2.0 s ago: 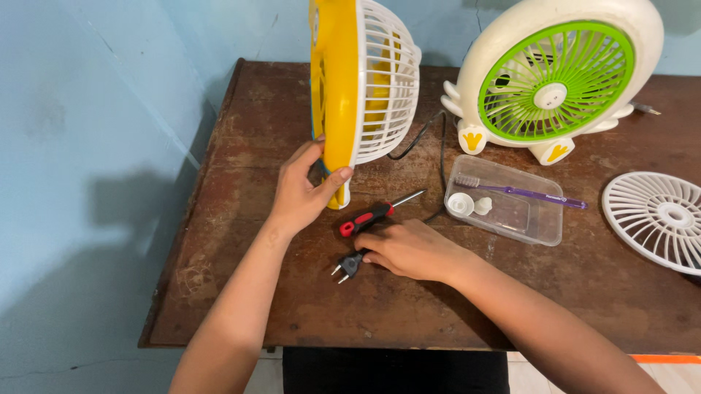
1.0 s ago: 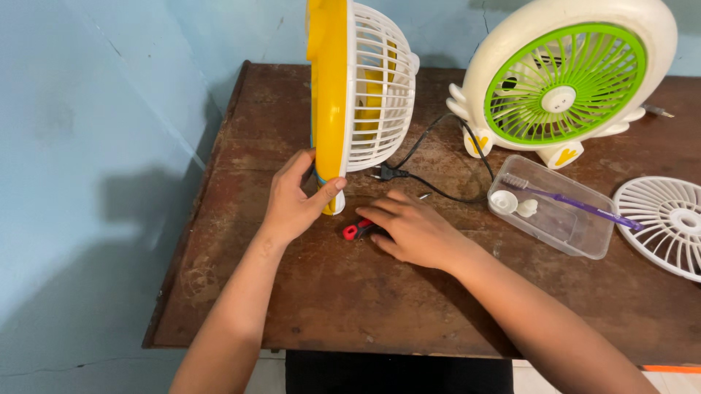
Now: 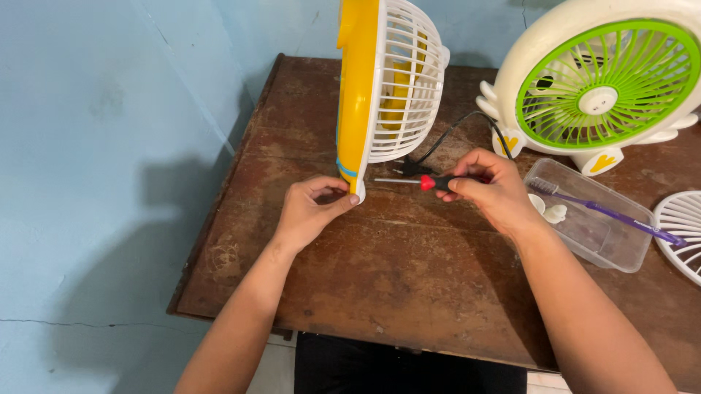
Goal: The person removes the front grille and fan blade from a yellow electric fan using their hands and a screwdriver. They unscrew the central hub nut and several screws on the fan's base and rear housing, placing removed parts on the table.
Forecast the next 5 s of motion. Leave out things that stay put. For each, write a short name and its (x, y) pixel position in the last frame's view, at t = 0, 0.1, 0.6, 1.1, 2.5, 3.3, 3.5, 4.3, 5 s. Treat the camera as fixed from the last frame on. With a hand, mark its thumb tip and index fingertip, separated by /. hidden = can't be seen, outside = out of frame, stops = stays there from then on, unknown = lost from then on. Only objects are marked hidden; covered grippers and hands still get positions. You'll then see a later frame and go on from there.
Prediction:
red and black screwdriver: (427, 183) (424, 185) (419, 190) (410, 189) stops
right hand: (453, 183)/(457, 176) (451, 187)/(449, 178) (446, 186)/(439, 181) (429, 187)/(422, 190) (425, 201)/(425, 183) (422, 199)/(420, 178) (425, 205)/(430, 183) (429, 200)/(424, 183) (430, 201)/(425, 180)

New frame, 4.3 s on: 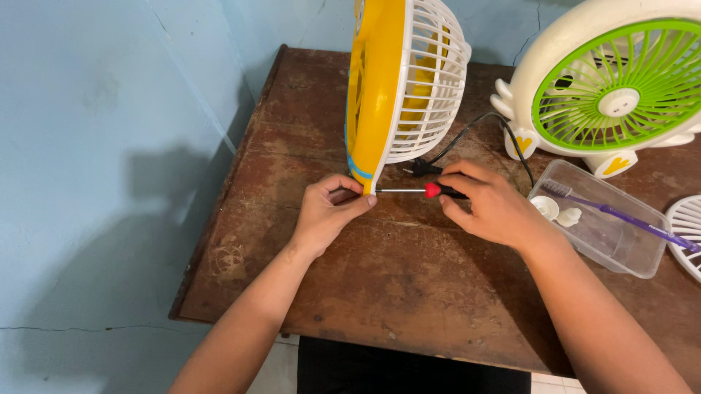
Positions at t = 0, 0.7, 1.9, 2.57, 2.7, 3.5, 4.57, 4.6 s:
red and black screwdriver: (432, 190) (431, 192) (421, 192) stops
left hand: (372, 199)/(364, 192) (372, 201)/(364, 193) (362, 193)/(343, 143) (359, 190)/(346, 174) stops
right hand: (443, 203)/(437, 185) (443, 204)/(438, 182) (436, 209)/(431, 186) (429, 212)/(427, 184) stops

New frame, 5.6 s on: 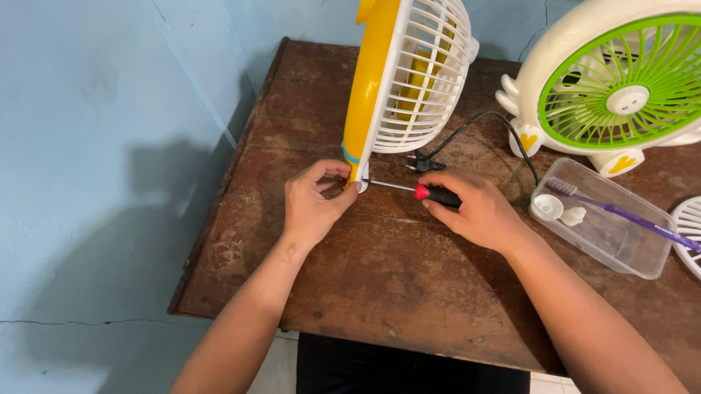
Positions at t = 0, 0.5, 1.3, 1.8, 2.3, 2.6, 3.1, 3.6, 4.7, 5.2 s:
red and black screwdriver: (421, 192) (422, 191) (421, 190) (444, 189) (505, 204) (491, 216) (542, 198) (685, 206) (545, 225) (473, 232)
small metal screw: hidden hidden hidden (391, 185) (361, 210) (344, 224) (411, 227) (603, 225) hidden hidden
left hand: (356, 184)/(349, 170) (356, 185)/(349, 170) (357, 185)/(350, 170) (379, 199)/(377, 176) (349, 200)/(360, 188) (336, 228)/(345, 211) (406, 230)/(414, 224) (592, 218)/(603, 215) (450, 229)/(456, 219) (384, 154)/(345, 105)
right hand: (428, 205)/(425, 182) (429, 204)/(426, 180) (427, 203)/(420, 181) (452, 204)/(442, 180) (510, 217)/(501, 192) (497, 231)/(489, 205) (547, 215)/(550, 192) (686, 224)/(690, 194) (550, 243)/(542, 209) (480, 248)/(473, 227)

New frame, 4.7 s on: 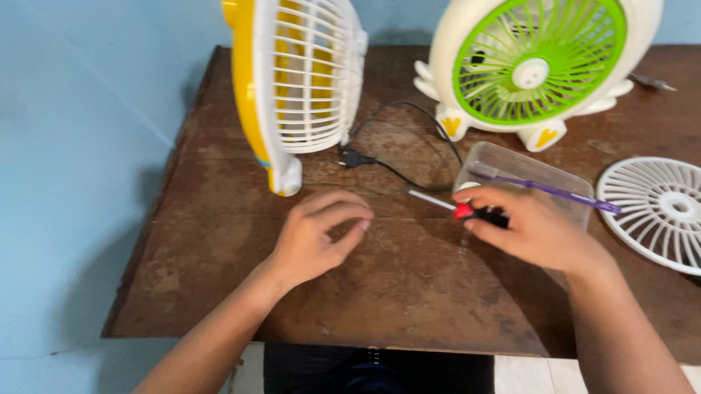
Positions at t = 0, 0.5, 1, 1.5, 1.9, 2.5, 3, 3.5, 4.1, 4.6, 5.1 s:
yellow and white electric fan: (296, 82) (304, 79) (248, 90) (267, 139) (280, 140) (280, 138) (294, 131) (286, 134) (297, 141) (293, 141) (295, 135)
red and black screwdriver: (462, 210) (401, 224) (401, 214) (374, 190) (363, 201) (382, 183) (395, 176) (393, 195) (408, 151) (373, 157) (358, 144)
left hand: (364, 225)/(368, 215) (295, 160)/(248, 116) (273, 150)/(245, 137) (300, 193)/(276, 184) (318, 199)/(329, 192) (273, 217)/(271, 204) (296, 216)/(301, 206) (307, 177)/(309, 152) (339, 170)/(335, 154) (328, 142)/(335, 130) (332, 141)/(335, 116)
right hand: (468, 227)/(460, 195) (409, 239)/(403, 220) (404, 226)/(395, 205) (366, 211)/(370, 188) (350, 209)/(355, 192) (368, 193)/(374, 175) (387, 186)/(387, 163) (410, 207)/(387, 181) (429, 140)/(427, 114) (382, 139)/(387, 117) (353, 161)/(371, 125)

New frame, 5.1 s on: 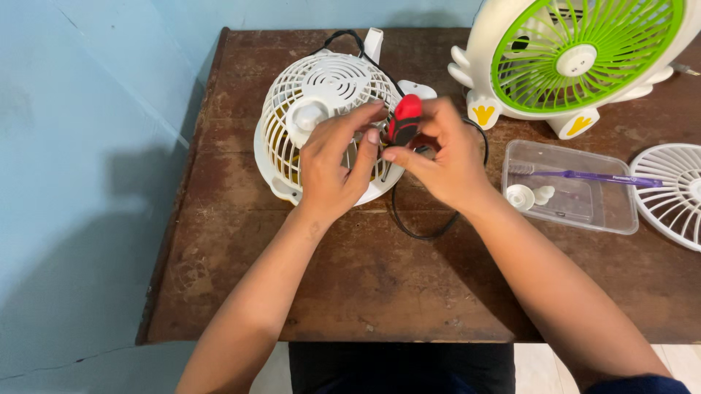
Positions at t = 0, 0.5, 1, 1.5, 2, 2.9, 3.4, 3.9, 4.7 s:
left hand: (374, 133)/(378, 106) (399, 132)/(407, 87) (404, 138)/(410, 89) (395, 135)/(402, 93) (389, 133)/(401, 96) (402, 140)/(404, 95) (393, 133)/(401, 95) (394, 138)/(403, 86) (400, 141)/(405, 94)
right hand: (390, 154)/(409, 114) (393, 152)/(393, 132) (390, 159)/(397, 140) (396, 155)/(385, 147) (398, 154)/(389, 150) (394, 159)/(392, 147) (397, 154)/(389, 146) (396, 151)/(390, 146) (398, 155)/(398, 147)

